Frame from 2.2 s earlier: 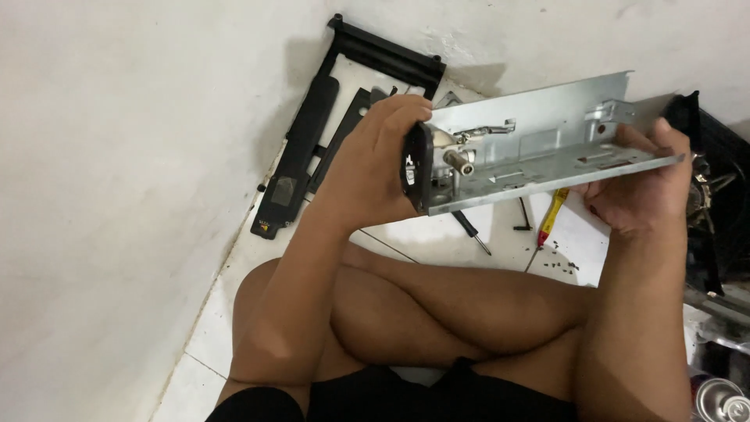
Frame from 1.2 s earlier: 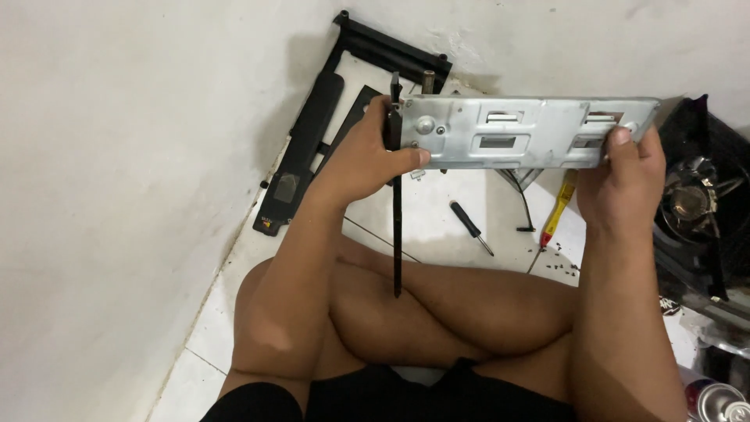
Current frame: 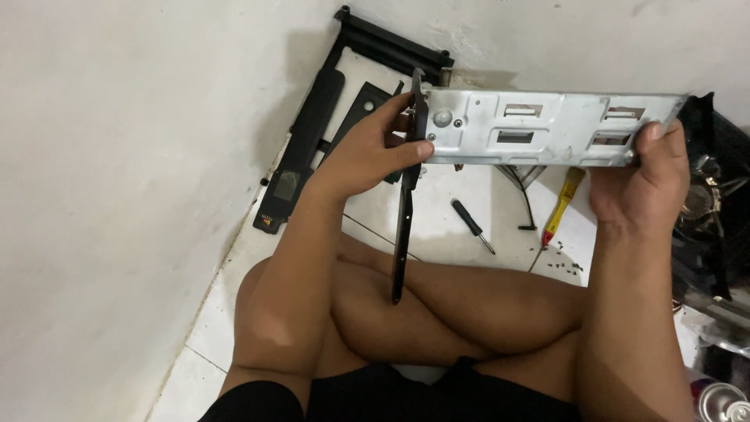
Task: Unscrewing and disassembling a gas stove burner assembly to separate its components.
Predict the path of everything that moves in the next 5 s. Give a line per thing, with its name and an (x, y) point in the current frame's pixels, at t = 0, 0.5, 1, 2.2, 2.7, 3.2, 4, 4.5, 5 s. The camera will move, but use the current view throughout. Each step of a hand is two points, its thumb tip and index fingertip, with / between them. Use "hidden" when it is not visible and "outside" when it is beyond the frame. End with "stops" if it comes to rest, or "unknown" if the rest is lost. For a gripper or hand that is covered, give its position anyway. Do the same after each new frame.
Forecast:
silver metal stove bracket with gas valve and black panel: (527, 129) (529, 135) (516, 145) (524, 145) (525, 146) (528, 145) (524, 140) (528, 143) (529, 144)
left hand: (427, 151)/(411, 98) (421, 134)/(418, 107) (423, 158)/(411, 119) (400, 106)/(414, 130) (401, 107)/(417, 131) (405, 108)/(422, 129) (400, 99)/(431, 126) (406, 107)/(431, 127) (405, 103)/(435, 127)
right hand: (651, 130)/(649, 125) (654, 131)/(650, 137) (637, 128)/(629, 132) (654, 123)/(648, 139) (657, 125)/(647, 139) (658, 122)/(648, 137) (654, 119)/(644, 131) (656, 120)/(638, 118) (657, 120)/(642, 123)

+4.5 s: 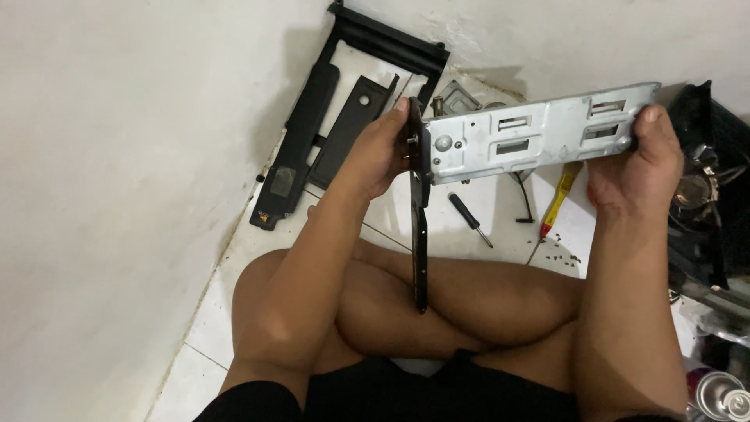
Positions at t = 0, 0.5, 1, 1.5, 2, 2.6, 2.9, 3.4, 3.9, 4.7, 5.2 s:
left hand: (400, 103)/(425, 122) (398, 99)/(430, 122) (404, 143)/(432, 113) (409, 151)/(425, 120) (412, 150)/(423, 119) (434, 171)/(430, 118) (434, 169)/(430, 122) (429, 161)/(421, 129) (432, 170)/(427, 133) (416, 139)/(433, 125) (402, 116)/(428, 131)
right hand: (653, 111)/(635, 109) (654, 111)/(639, 115) (657, 111)/(645, 122) (660, 110)/(639, 111) (660, 111)/(650, 119) (650, 113)/(639, 118) (645, 114)/(635, 117) (651, 116)/(641, 126) (662, 112)/(643, 120) stops

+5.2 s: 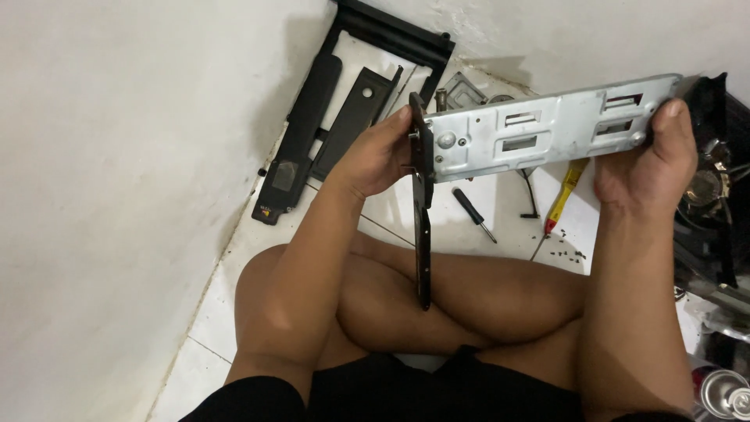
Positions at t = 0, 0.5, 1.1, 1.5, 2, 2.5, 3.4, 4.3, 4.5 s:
left hand: (403, 110)/(430, 126) (403, 107)/(435, 120) (402, 105)/(434, 118) (401, 108)/(432, 116) (403, 108)/(430, 123) (401, 106)/(434, 122) (403, 104)/(430, 126) (416, 143)/(428, 108) (416, 140)/(424, 110)
right hand: (674, 106)/(656, 116) (672, 107)/(656, 113) (675, 105)/(655, 110) (672, 112)/(644, 87) (658, 113)/(651, 120) (657, 108)/(643, 112) (662, 109)/(652, 113) (662, 110)/(642, 101) (656, 112)/(641, 105)

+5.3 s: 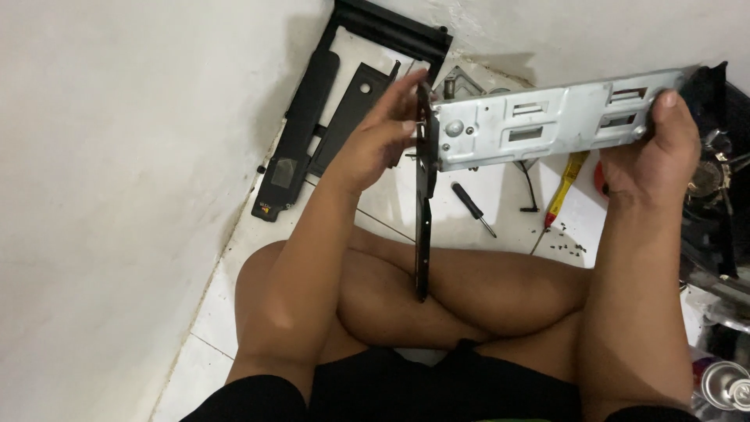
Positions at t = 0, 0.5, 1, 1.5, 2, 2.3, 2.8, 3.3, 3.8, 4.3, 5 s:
silver metal stove bracket with gas valve and black panel: (539, 122) (529, 133) (529, 131) (520, 130) (518, 129) (517, 129) (508, 128) (506, 128) (512, 129) (524, 122) (527, 122)
left hand: (411, 135)/(428, 73) (414, 120)/(420, 121) (412, 121)/(426, 123) (404, 123)/(423, 125) (401, 120)/(422, 123) (401, 119)/(421, 122) (389, 120)/(409, 127) (387, 122)/(407, 126) (411, 150)/(410, 86) (440, 155)/(404, 60) (397, 105)/(416, 112)
right hand: (669, 100)/(648, 97) (662, 98)/(642, 94) (673, 92)/(653, 86) (670, 89)/(643, 86) (666, 91)/(646, 94) (672, 97)/(647, 72) (637, 119)/(607, 82) (560, 132)/(526, 103) (568, 130)/(531, 101) (580, 128)/(540, 99) (582, 119)/(545, 106)

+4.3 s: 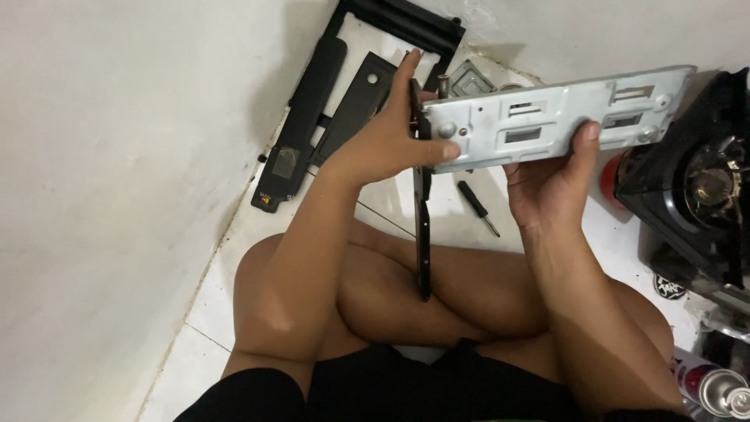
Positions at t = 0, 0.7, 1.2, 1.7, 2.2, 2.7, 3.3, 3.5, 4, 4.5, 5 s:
silver metal stove bracket with gas valve and black panel: (537, 122) (539, 121) (543, 122) (546, 122) (554, 117) stops
left hand: (449, 152)/(416, 52) (407, 99)/(426, 106) (409, 130)/(425, 106) (415, 127)/(427, 103) (453, 173)/(443, 95) (453, 175)/(439, 91) (453, 167)/(437, 92) (454, 166)/(437, 91) (454, 164)/(439, 91) (451, 171)/(439, 96) (455, 159)/(441, 95)
right hand: (595, 130)/(552, 99) (596, 121)/(557, 106) (600, 121)/(559, 103) (599, 121)/(562, 107) (610, 115)/(574, 100) (610, 125)/(569, 91) (610, 126)/(568, 99) (614, 126)/(572, 96) (608, 127)/(565, 100) (611, 126)/(569, 100) (613, 126)/(572, 95)

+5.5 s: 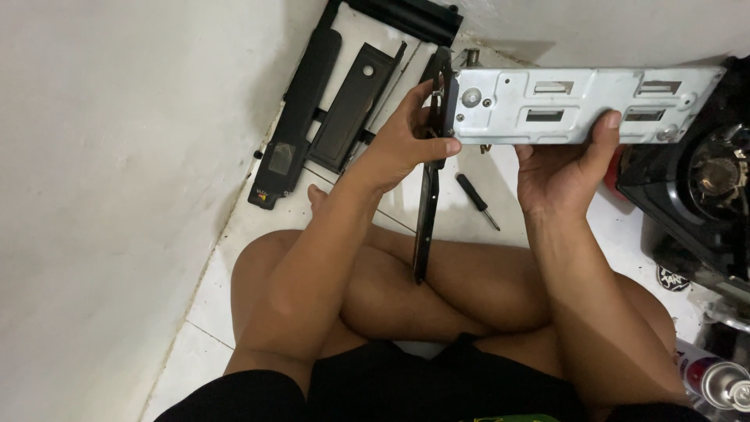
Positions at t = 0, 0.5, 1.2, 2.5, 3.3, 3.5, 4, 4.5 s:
right hand: (617, 121)/(577, 84) (613, 124)/(580, 87) (619, 125)/(589, 83) (623, 125)/(590, 78) (596, 122)/(560, 82) (597, 121)/(559, 79) (585, 118)/(561, 80) (591, 118)/(562, 79)

